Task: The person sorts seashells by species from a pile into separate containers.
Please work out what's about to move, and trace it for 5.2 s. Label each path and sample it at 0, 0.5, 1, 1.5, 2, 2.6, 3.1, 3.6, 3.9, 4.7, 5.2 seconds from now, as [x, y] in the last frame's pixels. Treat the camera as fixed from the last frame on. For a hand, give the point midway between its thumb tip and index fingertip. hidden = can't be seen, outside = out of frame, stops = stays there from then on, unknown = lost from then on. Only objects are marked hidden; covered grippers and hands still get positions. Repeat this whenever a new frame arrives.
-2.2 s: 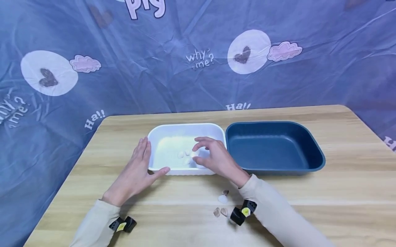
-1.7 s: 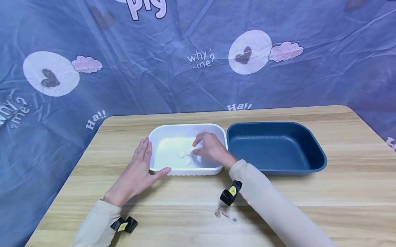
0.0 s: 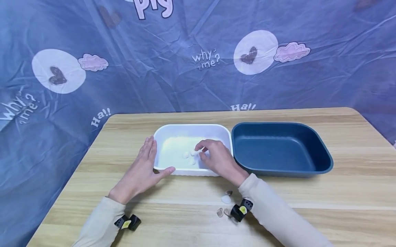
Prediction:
white seashell: [226, 200] [226, 200] [226, 200] [225, 199] [226, 200] [226, 202] [224, 204] [224, 206] [222, 205] [204, 157] [200, 158]
right hand: [201, 153] [207, 148] [226, 186] [229, 201] [227, 204] [229, 205] [227, 208] [227, 210] [226, 209] [208, 160] [205, 161]

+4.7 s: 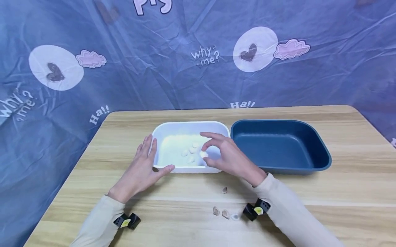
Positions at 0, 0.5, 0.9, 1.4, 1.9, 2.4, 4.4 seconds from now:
right hand: [207, 158] [204, 158] [203, 159] [209, 153] [228, 178] [230, 195] [227, 193]

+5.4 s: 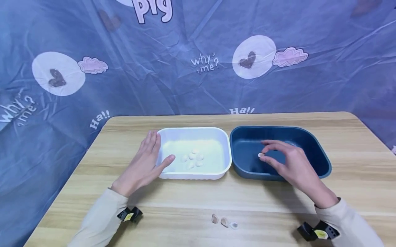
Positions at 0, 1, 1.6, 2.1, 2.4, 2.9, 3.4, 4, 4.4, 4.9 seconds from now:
small brown seashell: [260, 155] [253, 152] [249, 158] stops
right hand: [265, 158] [258, 154] [256, 156] [258, 156] [251, 176] [246, 188] [233, 202] [220, 221] [219, 222] [217, 224]

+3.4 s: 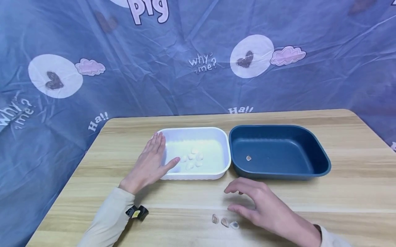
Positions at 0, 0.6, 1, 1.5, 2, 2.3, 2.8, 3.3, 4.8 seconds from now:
brown ridged seashell: [215, 219] [215, 219] [215, 219] [215, 219] [215, 220] [215, 220] [225, 204] [247, 177] [263, 159]
right hand: [231, 203] [219, 222] [218, 222] [217, 224] [218, 225] [217, 226] [228, 209] [252, 180] [268, 160]

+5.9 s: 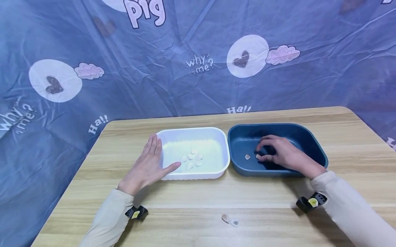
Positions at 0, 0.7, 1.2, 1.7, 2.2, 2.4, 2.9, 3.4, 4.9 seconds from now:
gray and white seashell: [235, 223] [235, 223] [235, 223] [235, 221] [234, 224] [234, 223] [232, 220] [238, 207] [275, 157]
right hand: [263, 157] [255, 185] [239, 225] [236, 227] [237, 230] [238, 230] [236, 224] [241, 213] [279, 159]

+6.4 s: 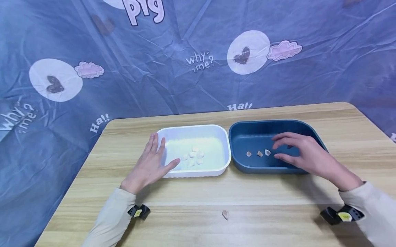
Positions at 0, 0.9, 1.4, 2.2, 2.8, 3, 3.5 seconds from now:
right hand: [280, 155] [236, 211] [230, 214] [229, 213] [229, 219] [232, 221] [231, 224]

